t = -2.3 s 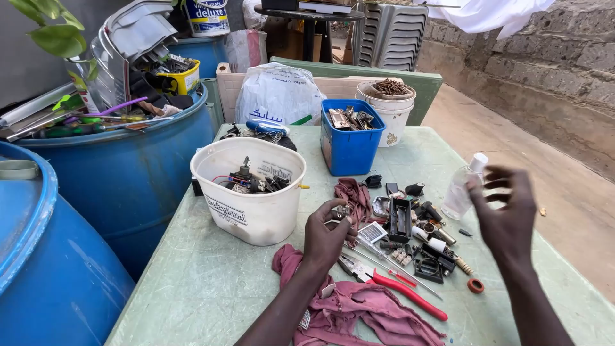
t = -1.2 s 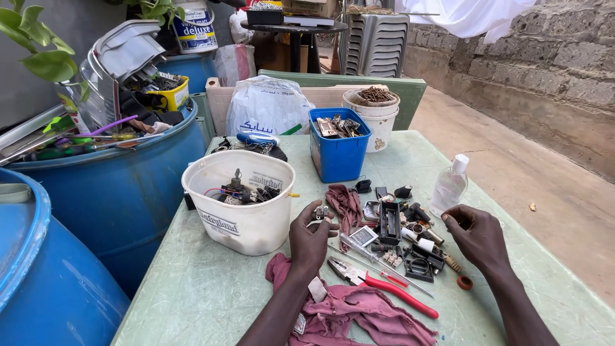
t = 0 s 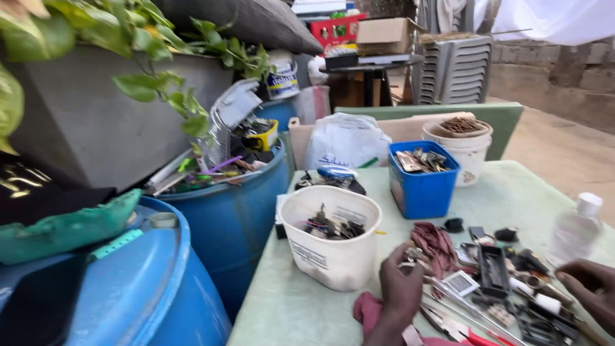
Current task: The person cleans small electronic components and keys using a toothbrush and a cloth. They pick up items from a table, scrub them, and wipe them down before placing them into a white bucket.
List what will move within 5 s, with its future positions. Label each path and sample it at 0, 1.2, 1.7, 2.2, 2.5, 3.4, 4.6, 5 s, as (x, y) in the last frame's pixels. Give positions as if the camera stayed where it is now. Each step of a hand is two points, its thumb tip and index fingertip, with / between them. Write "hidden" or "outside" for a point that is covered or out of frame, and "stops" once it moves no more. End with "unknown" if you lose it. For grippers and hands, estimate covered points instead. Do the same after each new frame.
purple toothbrush: (221, 166) (221, 166) (205, 156) (218, 146) (342, 164) (475, 256) (475, 277) (487, 271)
small black and metal electronic component: (413, 258) hidden hidden (404, 261) (399, 253) (434, 262) (448, 277) (445, 272)
right hand: (557, 274)/(554, 280) (271, 137)/(274, 140) (224, 152)/(224, 150) (235, 147)/(234, 144) (350, 181)/(353, 185) (488, 265)/(474, 255) (482, 275)/(478, 277) (493, 269)/(488, 269)

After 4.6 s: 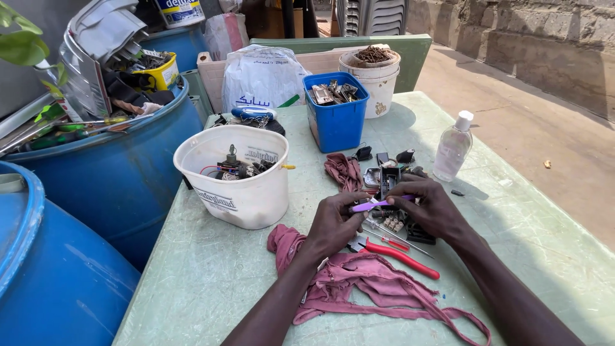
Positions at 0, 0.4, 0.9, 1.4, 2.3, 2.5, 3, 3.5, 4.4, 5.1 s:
purple toothbrush: (382, 203) (392, 196) (399, 198) (382, 201) (386, 195) (388, 192) (390, 197) (384, 196) (394, 195) (396, 189)
small black and metal electronic component: (359, 208) (356, 203) (359, 204) (354, 211) (351, 198) (353, 194) (353, 198) (348, 201) (358, 201) (355, 192)
left hand: (363, 215)/(369, 195) (362, 212)/(370, 193) (363, 212)/(371, 191) (367, 214)/(373, 195) (360, 204)/(363, 184) (352, 205)/(361, 181) (357, 201)/(360, 188) (360, 202)/(364, 188) (360, 203)/(365, 190) (359, 196)/(361, 186)
right hand: (388, 200)/(385, 203) (397, 193)/(393, 194) (401, 194)/(396, 197) (387, 196)/(386, 198) (392, 187)/(385, 190) (394, 189)/(388, 191) (395, 191)/(389, 195) (388, 189)/(383, 192) (397, 191)/(395, 196) (397, 186)/(392, 184)

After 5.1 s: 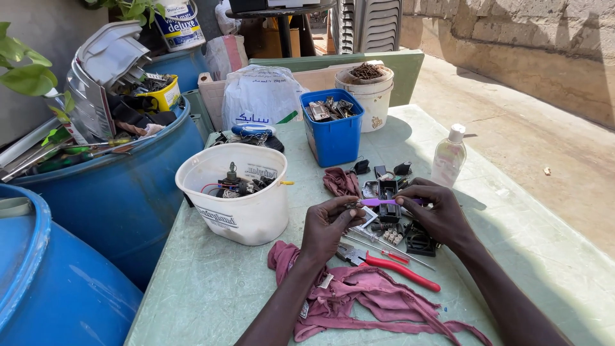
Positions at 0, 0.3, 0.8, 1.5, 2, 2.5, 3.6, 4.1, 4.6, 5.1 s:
purple toothbrush: (392, 202) (390, 201) (388, 203) (389, 204) (390, 209) (380, 215) (376, 214) (394, 202) (393, 199) (399, 199)
left hand: (357, 209)/(359, 199) (359, 208)/(364, 202) (358, 212)/(365, 204) (356, 212)/(363, 208) (346, 205)/(359, 213) (351, 205)/(361, 210) (348, 206)/(358, 209) (341, 199)/(354, 202) (350, 201)/(367, 202) (356, 208)/(367, 198)
right hand: (394, 198)/(389, 197) (395, 198)/(388, 197) (391, 200)/(387, 202) (392, 202)/(386, 202) (393, 205)/(388, 204) (383, 210)/(380, 212) (380, 207)/(378, 209) (398, 195)/(392, 195) (397, 195)/(391, 197) (401, 195)/(397, 196)

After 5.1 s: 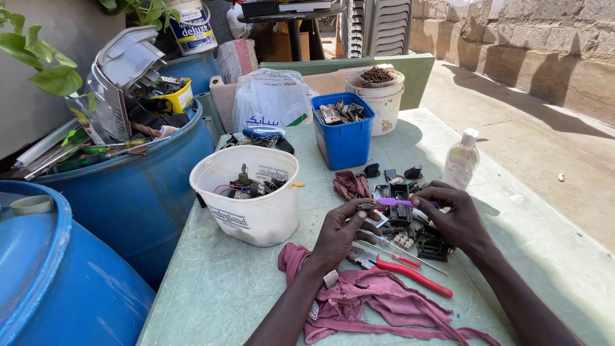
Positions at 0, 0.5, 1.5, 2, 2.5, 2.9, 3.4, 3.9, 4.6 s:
purple toothbrush: (408, 203) (405, 206) (398, 192) (373, 198) (364, 218) (360, 231) (365, 232) (386, 213) (390, 210)
small black and metal electronic component: (368, 206) (368, 211) (371, 209) (369, 209) (366, 209) (363, 209) (362, 214) (354, 211) (364, 209)
left hand: (365, 212)/(377, 202) (370, 216)/(379, 207) (366, 213)/(381, 209) (366, 212)/(379, 213) (366, 206)/(376, 217) (360, 205)/(377, 212) (359, 204)/(378, 212) (348, 206)/(360, 202) (367, 208)/(369, 205)
right hand: (411, 199)/(406, 200) (409, 201)/(403, 203) (405, 194)/(401, 207) (367, 218)/(364, 203) (371, 221)/(368, 209) (370, 220)/(368, 210) (376, 228)/(372, 220) (372, 217)/(370, 210) (375, 223)/(364, 215)

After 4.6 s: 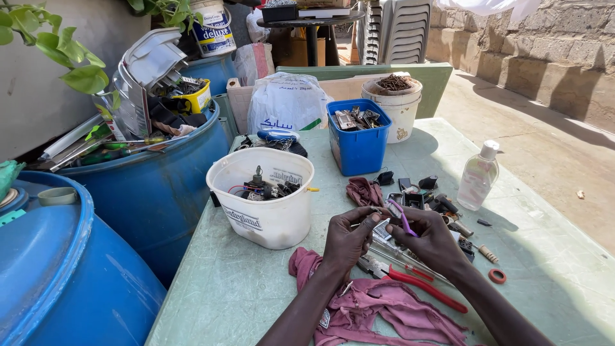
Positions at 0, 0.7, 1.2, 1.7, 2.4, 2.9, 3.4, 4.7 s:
purple toothbrush: (403, 217) (389, 213) (395, 215) (390, 218) (397, 214) (405, 210) (399, 216) (395, 200)
small black and metal electronic component: (376, 214) (369, 211) (368, 214) (367, 217) (367, 209) (372, 206) (370, 215) (364, 232)
left hand: (380, 214)/(381, 211) (370, 211)/(379, 215) (367, 219)/(375, 209) (368, 221)/(381, 211) (363, 215)/(373, 203) (370, 208)/(378, 204) (367, 209)/(382, 205) (358, 209)/(374, 220)
right hand: (387, 229)/(376, 220) (397, 214)/(391, 232) (407, 212)/(396, 221) (399, 217)/(391, 221) (406, 211)/(398, 216) (411, 213)/(405, 213) (404, 211)/(399, 213) (394, 216)/(388, 230)

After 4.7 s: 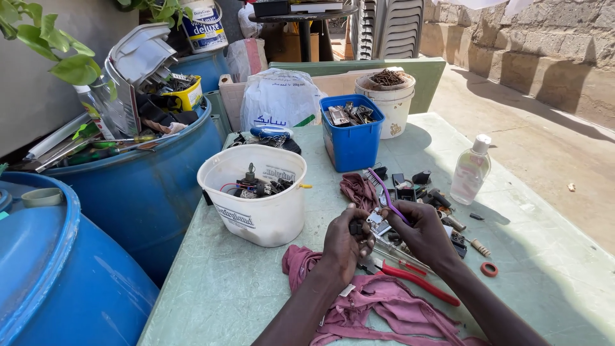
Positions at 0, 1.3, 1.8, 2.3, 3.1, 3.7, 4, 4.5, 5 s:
purple toothbrush: (387, 196) (377, 211) (381, 211) (382, 212) (385, 213) (407, 192) (381, 203) (384, 199) (391, 191)
small black and metal electronic component: (357, 228) (358, 211) (364, 214) (364, 214) (364, 214) (358, 203) (378, 224) (379, 223) (380, 218)
left hand: (351, 206)/(368, 215) (359, 204)/(368, 229) (368, 212)/(369, 230) (366, 212)/(376, 219) (369, 215)/(385, 210) (357, 206)/(376, 204) (384, 221)/(389, 241) (384, 223)/(382, 221) (378, 219)/(380, 225)
right hand: (387, 212)/(381, 226) (390, 212)/(390, 228) (389, 214)/(388, 219) (388, 213)/(392, 223) (392, 214)/(397, 227) (415, 197)/(421, 216) (381, 224)/(378, 220) (383, 217)/(384, 226) (390, 212)/(388, 226)

